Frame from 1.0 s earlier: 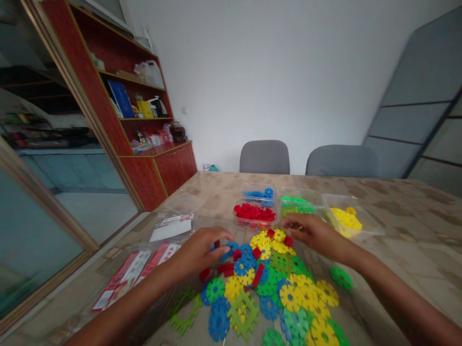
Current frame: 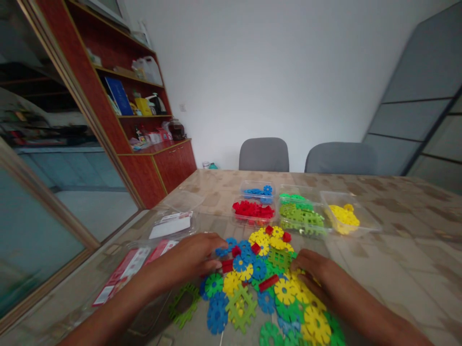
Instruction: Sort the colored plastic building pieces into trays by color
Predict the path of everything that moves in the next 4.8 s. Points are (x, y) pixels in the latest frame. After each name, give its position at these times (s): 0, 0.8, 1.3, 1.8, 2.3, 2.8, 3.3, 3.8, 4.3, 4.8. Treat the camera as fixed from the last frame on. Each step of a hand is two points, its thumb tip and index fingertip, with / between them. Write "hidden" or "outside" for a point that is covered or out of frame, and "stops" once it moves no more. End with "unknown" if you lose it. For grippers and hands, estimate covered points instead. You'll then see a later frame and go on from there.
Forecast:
olive green square ring piece: (185, 304) (189, 311) hidden hidden hidden hidden hidden hidden (233, 223) (287, 204)
olive green lattice piece: (241, 308) (241, 308) (241, 308) (241, 308) (241, 308) (241, 308) (241, 308) (253, 331) (233, 329) (311, 222)
olive green lattice piece: (281, 259) (299, 256) (312, 254) (318, 207) (310, 213) (304, 215) (300, 212) hidden hidden hidden
long red bar piece: (269, 284) (269, 284) (269, 284) (269, 284) (269, 284) (269, 284) (269, 284) (265, 286) (263, 287) (261, 288)
left hand: (219, 264)/(229, 254) (175, 331)/(216, 287) (229, 315)/(247, 295) (237, 307)/(248, 302) (237, 304)/(254, 302) (239, 318)/(251, 309) (241, 320)/(251, 311) outside/(260, 320) (230, 233)/(235, 214) (285, 214)/(288, 199)
right hand: (298, 273)/(294, 283) (289, 259)/(281, 259) (316, 242)/(307, 246) (322, 201)/(314, 203) (313, 209)/(307, 214) (310, 213)/(301, 215) (301, 210)/(298, 216) (274, 285)/(275, 300) (239, 317)/(234, 301) (308, 234)/(299, 217)

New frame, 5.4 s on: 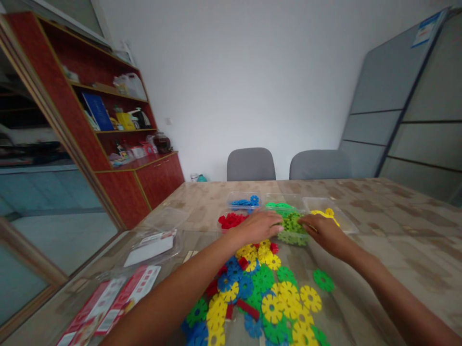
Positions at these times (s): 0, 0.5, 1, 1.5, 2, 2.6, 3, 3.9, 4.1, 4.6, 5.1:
left hand: (283, 230)/(284, 230) (273, 222)/(278, 223) (273, 224)/(280, 219) (255, 231)/(262, 227) (255, 235)/(262, 231) (276, 225)/(283, 221) (278, 223)/(286, 221) (273, 218)/(283, 217) (268, 214)/(278, 216) (270, 217)/(281, 218) (261, 220)/(275, 218)
right hand: (304, 225)/(299, 231) (297, 222)/(294, 227) (302, 223)/(297, 220) (291, 206)/(287, 207) (296, 210)/(293, 215) (301, 216)/(299, 221) (301, 218)/(300, 224) (297, 215)/(298, 219) (299, 218)/(297, 220) (302, 218)/(299, 218) (302, 224)/(300, 227)

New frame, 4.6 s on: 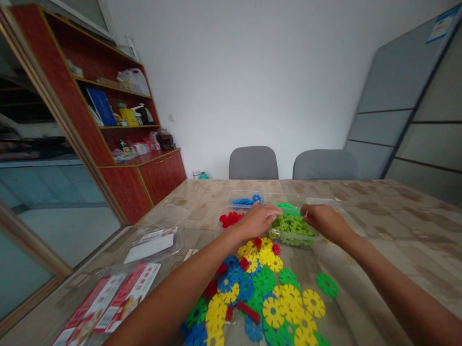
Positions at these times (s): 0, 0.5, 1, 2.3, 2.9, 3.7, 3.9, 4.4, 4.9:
left hand: (273, 218)/(284, 219) (263, 220)/(278, 219) (258, 223)/(271, 221) (260, 228)/(273, 227) (261, 227)/(274, 224) (265, 231)/(277, 228) stops
right hand: (306, 219)/(302, 219) (306, 225)/(304, 229) (289, 223)/(283, 220) (297, 221)/(287, 219) (305, 215)/(287, 214) (302, 213)/(299, 216) (295, 218)/(298, 217) (297, 217)/(301, 217) (304, 218)/(305, 224)

